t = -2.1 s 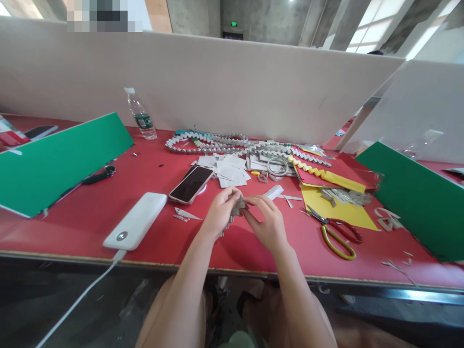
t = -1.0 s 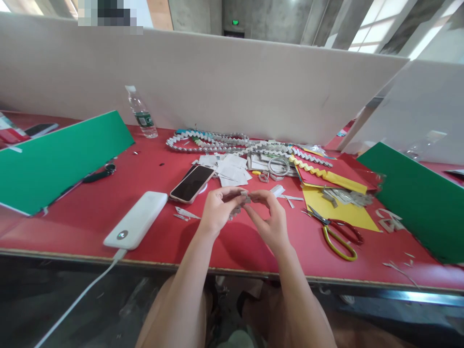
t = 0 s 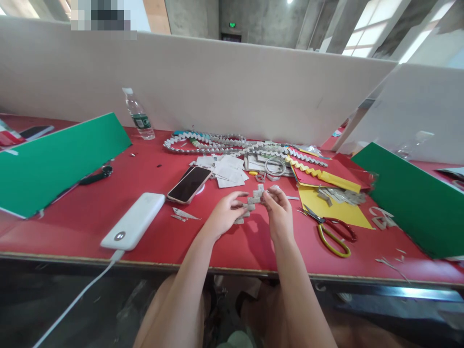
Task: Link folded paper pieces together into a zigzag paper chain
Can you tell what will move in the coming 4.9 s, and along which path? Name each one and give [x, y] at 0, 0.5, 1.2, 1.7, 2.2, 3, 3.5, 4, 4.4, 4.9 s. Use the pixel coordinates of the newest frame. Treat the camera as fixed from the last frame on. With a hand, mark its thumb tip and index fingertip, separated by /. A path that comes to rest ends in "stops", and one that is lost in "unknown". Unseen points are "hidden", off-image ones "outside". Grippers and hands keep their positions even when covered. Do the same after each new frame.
short grey zigzag paper chain: [248, 207] [248, 207] [252, 204] [251, 205] [251, 204] [251, 205] [250, 221] [242, 223] [243, 213] [241, 205]
left hand: [253, 206]/[250, 195] [248, 204]/[248, 195] [255, 202]/[256, 194] [257, 202]/[256, 207] [257, 202]/[254, 209] [253, 205]/[257, 197] [257, 207]/[256, 197] [248, 202]/[249, 194] [250, 206]/[252, 202] [247, 204]/[249, 203]
right hand: [265, 193]/[269, 191] [265, 193]/[265, 192] [260, 196]/[259, 196] [262, 195]/[262, 196] [261, 194]/[262, 195] [268, 190]/[268, 189] [259, 200]/[258, 197] [284, 203]/[285, 197] [317, 203]/[320, 200] [284, 197]/[286, 200]

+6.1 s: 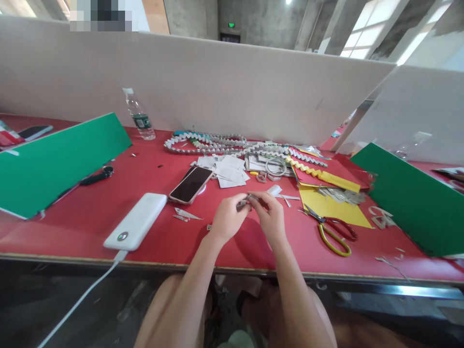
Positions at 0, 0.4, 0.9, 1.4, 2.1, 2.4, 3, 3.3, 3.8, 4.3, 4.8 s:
short grey zigzag paper chain: [239, 207] [236, 220] [244, 217] [245, 216] [241, 217] [246, 217] [251, 215] [250, 215] [252, 215] stops
folded grey paper piece: [249, 198] [255, 200] [251, 200] [263, 196] [253, 195] [254, 195] [250, 195] [250, 195] [253, 195] stops
left hand: [251, 204]/[253, 204] [238, 194]/[228, 179] [240, 194]/[239, 187] [248, 191]/[252, 190] [250, 195]/[252, 193] [254, 197]/[255, 192] [252, 196]/[249, 185] [251, 197]/[248, 185] [256, 199]/[252, 188] [258, 200]/[253, 188] [260, 201]/[254, 187]
right hand: [253, 198]/[248, 194] [258, 197]/[257, 198] [251, 200]/[250, 202] [260, 195]/[260, 196] [257, 197]/[256, 194] [257, 199]/[252, 196] [257, 199]/[251, 195] [255, 199]/[251, 195] [257, 198]/[255, 193] [260, 198]/[257, 194] [261, 199]/[259, 194]

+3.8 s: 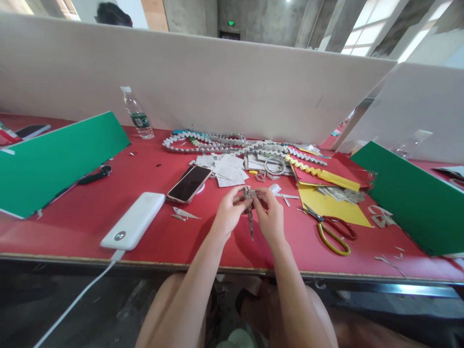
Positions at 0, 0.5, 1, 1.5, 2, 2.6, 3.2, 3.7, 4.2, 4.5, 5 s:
left hand: [254, 198]/[250, 187] [256, 199]/[251, 187] [258, 200]/[252, 186] [259, 202]/[256, 185] [255, 204]/[256, 186] [261, 201]/[260, 185] [262, 202]/[261, 190] stops
right hand: [255, 197]/[253, 192] [258, 198]/[255, 193] [259, 198]/[258, 193] [262, 198]/[264, 198] [260, 201]/[261, 196] [268, 196]/[262, 191] [267, 196]/[271, 194] [268, 196]/[272, 195] [266, 197]/[272, 196] stops

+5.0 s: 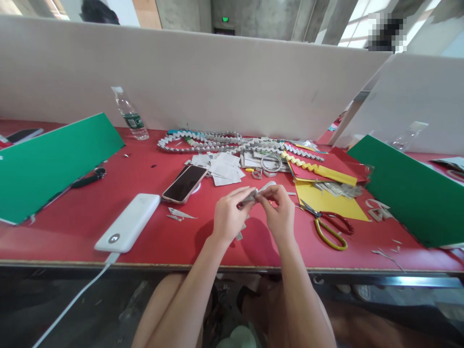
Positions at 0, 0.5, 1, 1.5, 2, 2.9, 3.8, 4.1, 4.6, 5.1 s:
short grey zigzag paper chain: [246, 217] [246, 215] [251, 207] [248, 209] [236, 216] [228, 220] stops
folded grey paper piece: [254, 194] [255, 194] [257, 195] [255, 195] [247, 195] [244, 201] [243, 204] [243, 203] stops
left hand: [254, 201]/[257, 189] [253, 200]/[257, 186] [253, 200]/[258, 188] [254, 202]/[259, 188] [245, 192]/[245, 185] [246, 199]/[242, 191] stops
right hand: [261, 196]/[263, 193] [260, 194]/[267, 193] [260, 196]/[268, 195] [260, 195]/[265, 191] [253, 200]/[249, 188] [246, 209]/[244, 195] [242, 214]/[241, 198] [242, 212]/[242, 198] [242, 209]/[241, 194] [245, 208]/[246, 189]

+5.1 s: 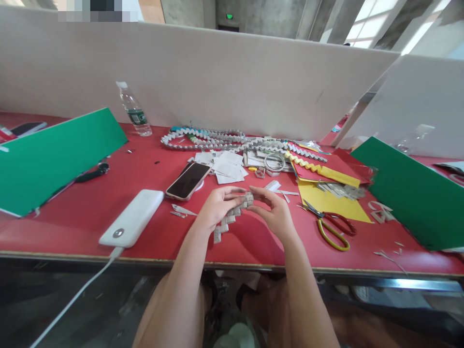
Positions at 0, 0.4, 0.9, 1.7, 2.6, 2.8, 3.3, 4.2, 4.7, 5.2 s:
short grey zigzag paper chain: [231, 217] [231, 219] [236, 216] [242, 213] [260, 225] [262, 226] [263, 219] [252, 211] [249, 214] [245, 215]
left hand: [249, 197]/[246, 191] [251, 201]/[248, 191] [253, 195]/[248, 188] [256, 195]/[252, 186] [260, 196]/[262, 190] [258, 195]/[261, 190] [256, 192]/[257, 186] [241, 181]/[239, 187] stops
right hand: [249, 207]/[250, 188] [251, 204]/[253, 189] [256, 197]/[254, 193] [256, 193]/[251, 196] [259, 194]/[247, 194] [259, 194]/[247, 196] [257, 193]/[249, 202] [317, 193]/[328, 188] [316, 198]/[318, 193] [308, 197]/[313, 191]

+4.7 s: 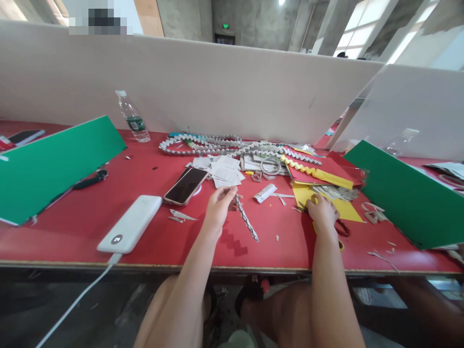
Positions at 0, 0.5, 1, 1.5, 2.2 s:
short grey zigzag paper chain: [246, 217] [242, 219] [242, 218] [247, 220] [248, 227]
right hand: [311, 200]/[314, 196] [304, 199]/[309, 193] [306, 199]/[302, 195] [305, 191]/[311, 183] [306, 189]/[313, 180]

